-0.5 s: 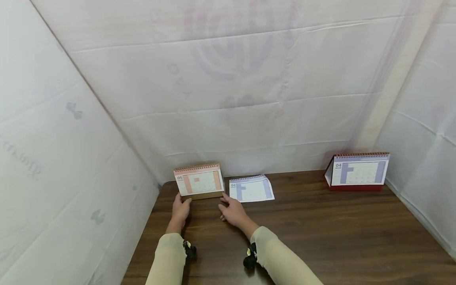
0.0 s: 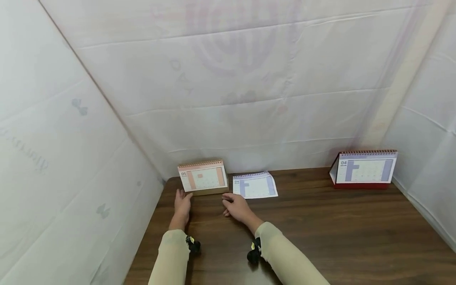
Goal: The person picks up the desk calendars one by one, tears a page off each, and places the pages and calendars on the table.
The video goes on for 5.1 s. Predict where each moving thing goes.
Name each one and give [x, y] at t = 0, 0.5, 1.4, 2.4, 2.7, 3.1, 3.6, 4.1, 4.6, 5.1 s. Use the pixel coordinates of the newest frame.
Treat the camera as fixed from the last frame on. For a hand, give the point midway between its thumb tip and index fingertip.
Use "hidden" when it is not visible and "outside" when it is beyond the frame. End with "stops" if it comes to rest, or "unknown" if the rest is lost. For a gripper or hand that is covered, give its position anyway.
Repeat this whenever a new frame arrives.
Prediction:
desk calendar with red base: [364, 169] [364, 169] [364, 169] [359, 172] [354, 176] [347, 187] [338, 193] [329, 199] stops
purple April calendar page: [366, 168] [366, 168] [366, 168] [360, 171] [355, 175] [348, 186] [340, 192] [330, 198] stops
left hand: [177, 191] [186, 202] [205, 216] [251, 206] [277, 190] [300, 194] [307, 205] [302, 211] stops
right hand: [216, 198] [232, 210] [372, 193] [377, 190] [372, 193] [365, 202] [357, 206] [348, 214] stops

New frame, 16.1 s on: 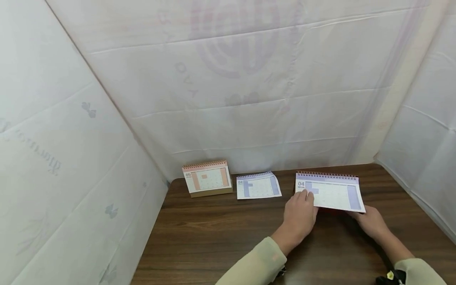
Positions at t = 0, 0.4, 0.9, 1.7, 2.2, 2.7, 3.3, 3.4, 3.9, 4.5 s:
purple April calendar page: [328, 193] [327, 193] [327, 191] [327, 187] [325, 185] [325, 184] [325, 182] [325, 182] [327, 189] [326, 184]

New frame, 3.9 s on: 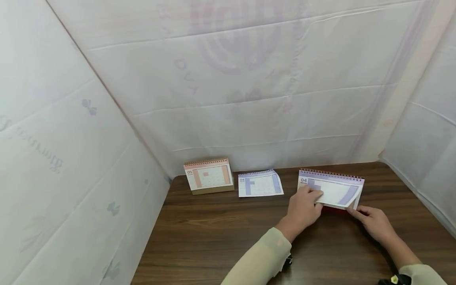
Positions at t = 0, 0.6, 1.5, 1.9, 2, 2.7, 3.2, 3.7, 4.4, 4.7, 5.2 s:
purple April calendar page: [330, 190] [329, 185] [329, 184] [328, 183] [329, 184] [328, 182] [329, 187] [327, 185] [330, 183] [329, 183] [325, 179]

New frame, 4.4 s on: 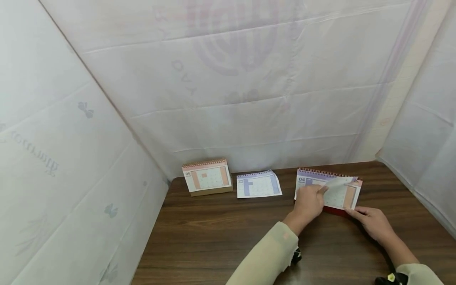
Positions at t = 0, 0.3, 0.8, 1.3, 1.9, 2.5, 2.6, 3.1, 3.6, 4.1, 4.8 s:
purple April calendar page: [327, 183] [327, 184] [323, 179] [323, 184] [323, 188] [322, 184] [321, 184] [322, 179] [318, 176] [317, 176] [314, 177]
left hand: [321, 195] [319, 194] [316, 192] [316, 197] [318, 195] [314, 192] [313, 192] [312, 189] [308, 190] stops

